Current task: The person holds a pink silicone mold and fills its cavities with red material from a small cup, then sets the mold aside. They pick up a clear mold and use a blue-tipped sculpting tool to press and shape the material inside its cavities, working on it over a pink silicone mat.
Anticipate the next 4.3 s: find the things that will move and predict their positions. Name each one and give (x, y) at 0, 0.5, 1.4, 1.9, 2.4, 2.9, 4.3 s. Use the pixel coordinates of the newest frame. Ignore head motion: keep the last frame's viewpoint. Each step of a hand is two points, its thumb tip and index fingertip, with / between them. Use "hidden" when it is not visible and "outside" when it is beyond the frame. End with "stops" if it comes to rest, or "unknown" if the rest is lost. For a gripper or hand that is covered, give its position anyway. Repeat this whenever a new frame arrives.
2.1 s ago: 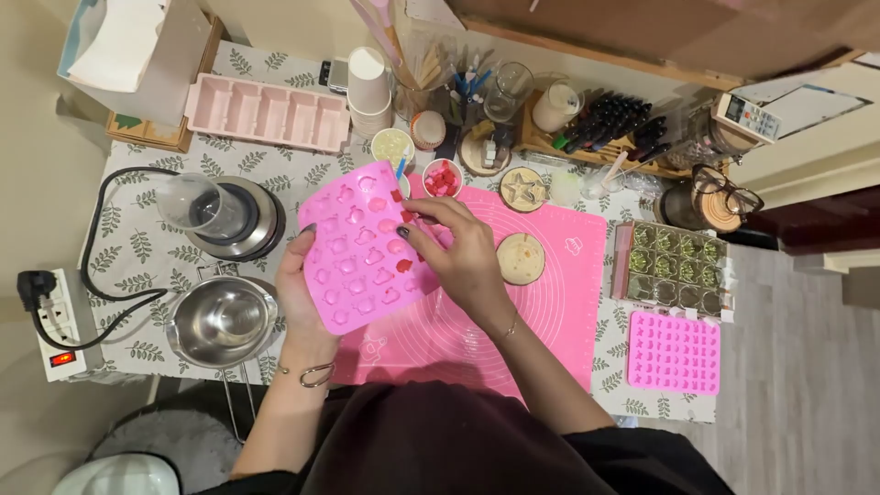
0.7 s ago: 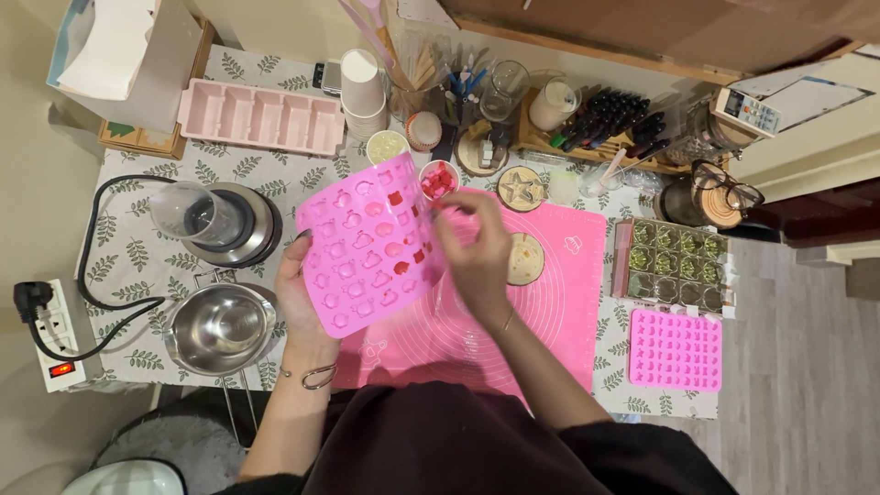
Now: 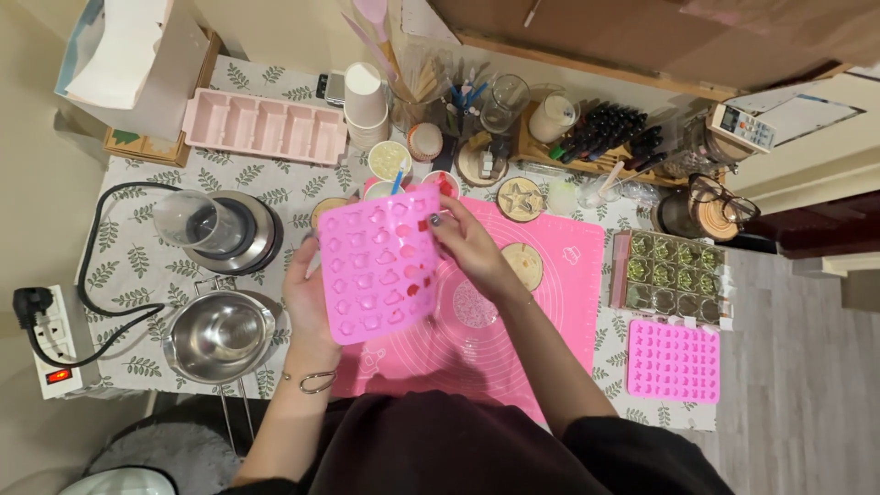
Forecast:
pink silicone mold with assorted shape cavities: (378, 264) (390, 302) (403, 311) (387, 308) (364, 282) (384, 257) (389, 296)
light red square wax piece: hidden (451, 302) hidden hidden hidden hidden (388, 257)
left hand: (310, 241)/(354, 208) (321, 259)/(371, 261) (379, 264)/(391, 246) (363, 265)/(376, 258) (334, 257)/(343, 242) (341, 253)/(360, 232) (371, 264)/(389, 255)
right hand: (434, 220)/(425, 199) (408, 253)/(400, 226) (411, 279)/(412, 247) (386, 278)/(390, 255) (448, 190)/(451, 183) (435, 220)/(413, 221) (399, 269)/(395, 238)

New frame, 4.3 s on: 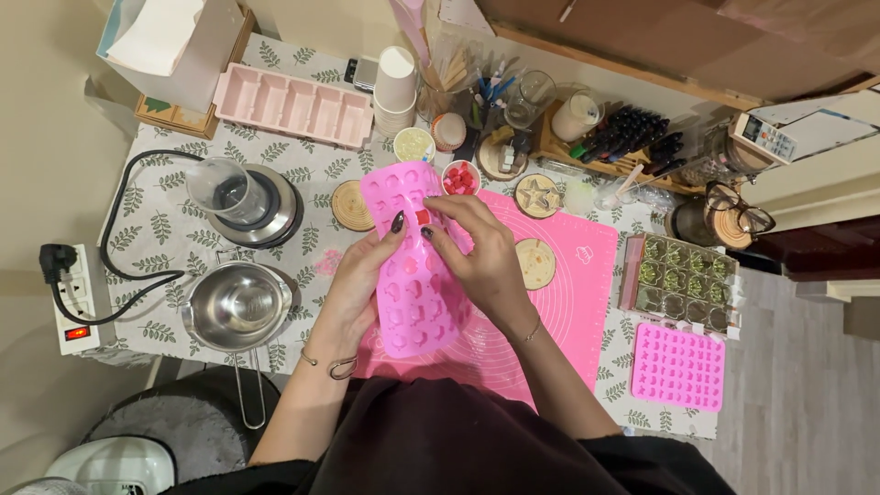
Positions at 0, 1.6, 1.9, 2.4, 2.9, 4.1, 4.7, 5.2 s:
pink silicone mold with assorted shape cavities: (415, 261) (395, 238) (402, 230) (417, 251) (412, 245) (409, 251) (398, 245) (400, 248)
light red square wax piece: (422, 217) (440, 207) (440, 207) (440, 207) (440, 207) (458, 223) (498, 206) (502, 214)
left hand: (398, 232)/(415, 226) (367, 220)/(391, 213) (374, 212)/(399, 212) (393, 223)/(415, 219) (384, 216)/(414, 215) (381, 221)/(417, 216) (361, 213)/(396, 206) (363, 217)/(404, 210)
right hand: (429, 232)/(428, 202) (462, 192)/(438, 198) (456, 210)/(441, 199) (463, 214)/(444, 208) (471, 220)/(487, 192) (459, 237)/(457, 212) (502, 219)/(489, 192) (517, 223)/(484, 209)

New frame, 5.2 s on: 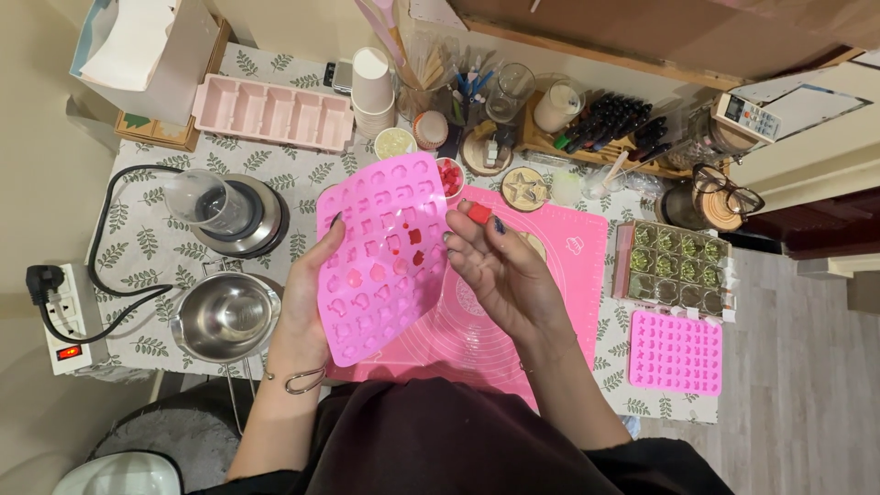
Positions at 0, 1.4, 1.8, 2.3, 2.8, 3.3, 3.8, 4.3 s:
pink silicone mold with assorted shape cavities: (381, 253) (381, 258) (369, 253) (374, 239) (397, 246) (402, 255) (392, 268) (389, 267)
dark red square wax piece: (414, 235) (414, 235) (414, 235) (414, 235) (414, 235) (414, 235) (437, 253) (430, 242)
left hand: (341, 223)/(384, 214) (339, 230)/(370, 219) (328, 229)/(362, 218) (325, 219)/(363, 207) (370, 231)/(398, 217) (367, 230)/(404, 219) (362, 235)/(399, 223) (363, 231)/(399, 224)
right hand: (496, 222)/(463, 209) (482, 220)/(468, 199) (472, 185)/(470, 168) (461, 209)/(453, 187) (431, 258)/(432, 211) (437, 260)/(448, 230) (430, 268)/(437, 230) (423, 264)/(426, 226)

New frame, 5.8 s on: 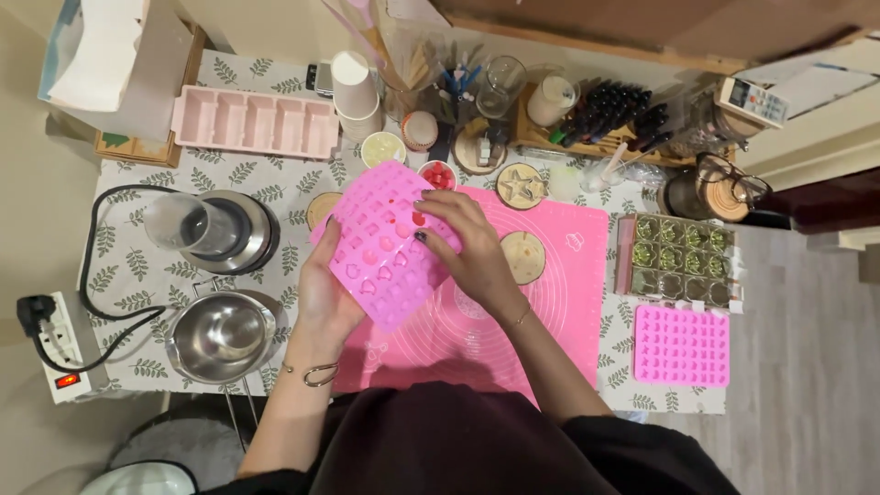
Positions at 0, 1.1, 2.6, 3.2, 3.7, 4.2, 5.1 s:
pink silicone mold with assorted shape cavities: (384, 242) (355, 250) (360, 236) (339, 236) (342, 252) (339, 245) (334, 250)
small pink wax piece: (401, 230) (401, 230) (383, 249) (467, 200) hidden hidden hidden
left hand: (334, 221)/(374, 205) (317, 239)/(347, 222) (317, 227)/(355, 212) (290, 229)/(325, 211) (293, 236)/(328, 219) (306, 230)/(337, 210) (299, 242)/(325, 224)
right hand: (420, 237)/(419, 204) (436, 214)/(433, 191) (402, 255)/(401, 230) (480, 203)/(460, 186) (444, 181)/(451, 162) (377, 277)/(366, 238) (469, 197)/(433, 202)

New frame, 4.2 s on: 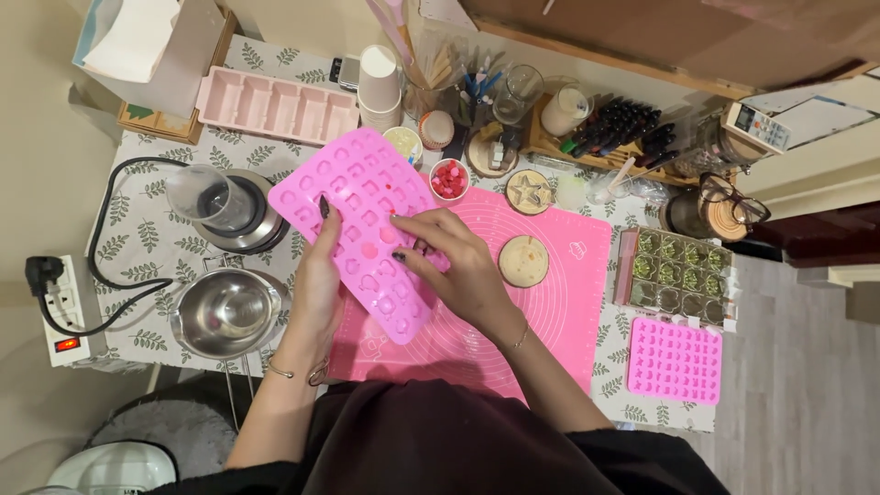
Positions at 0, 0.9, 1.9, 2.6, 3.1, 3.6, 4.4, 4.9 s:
pink silicone mold with assorted shape cavities: (363, 228) (353, 236) (370, 223) (360, 217) (358, 229) (402, 224) (394, 279) (376, 279)
left hand: (331, 212)/(360, 197) (323, 224)/(345, 211) (355, 216)/(378, 223) (348, 220)/(367, 244) (322, 216)/(348, 213) (361, 213)/(386, 208) (376, 263)/(389, 236) (366, 268)/(376, 241)
right hand: (399, 260)/(393, 221) (489, 193)/(454, 195) (407, 267)/(405, 237) (454, 217)/(450, 198) (446, 176)/(441, 157) (466, 218)/(442, 202) (442, 263)/(438, 242) (424, 270)/(419, 249)

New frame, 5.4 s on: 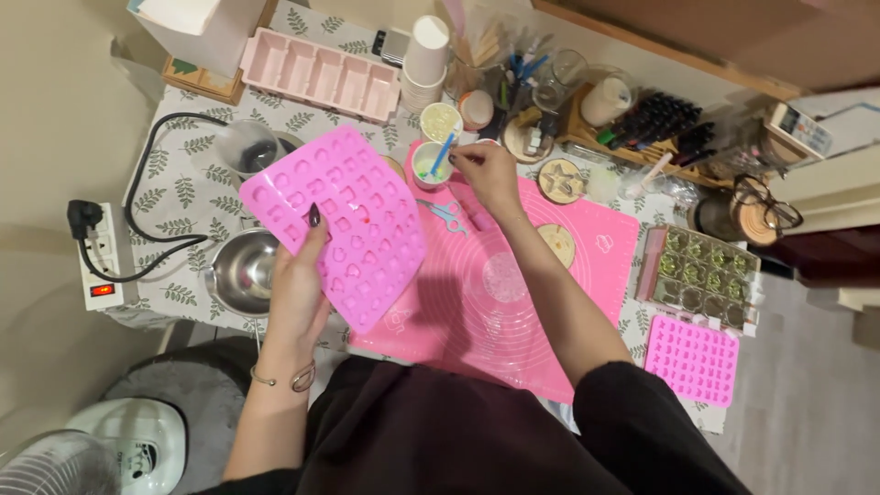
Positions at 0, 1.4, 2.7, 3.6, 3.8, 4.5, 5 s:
pink silicone mold with assorted shape cavities: (338, 224) (379, 159) (373, 162) (375, 165) (372, 151) (381, 170) (379, 176)
left hand: (320, 223)/(335, 205) (363, 172)/(378, 155) (364, 173)/(380, 160) (366, 174)/(380, 161) (355, 165)/(371, 150) (352, 171)/(367, 154) (359, 176)/(382, 163)
right hand: (457, 157)/(455, 149) (420, 176)/(422, 152) (417, 176)/(416, 163) (438, 178)/(430, 171) (447, 173)/(435, 164) (423, 193)/(420, 164) (418, 198)/(412, 173)

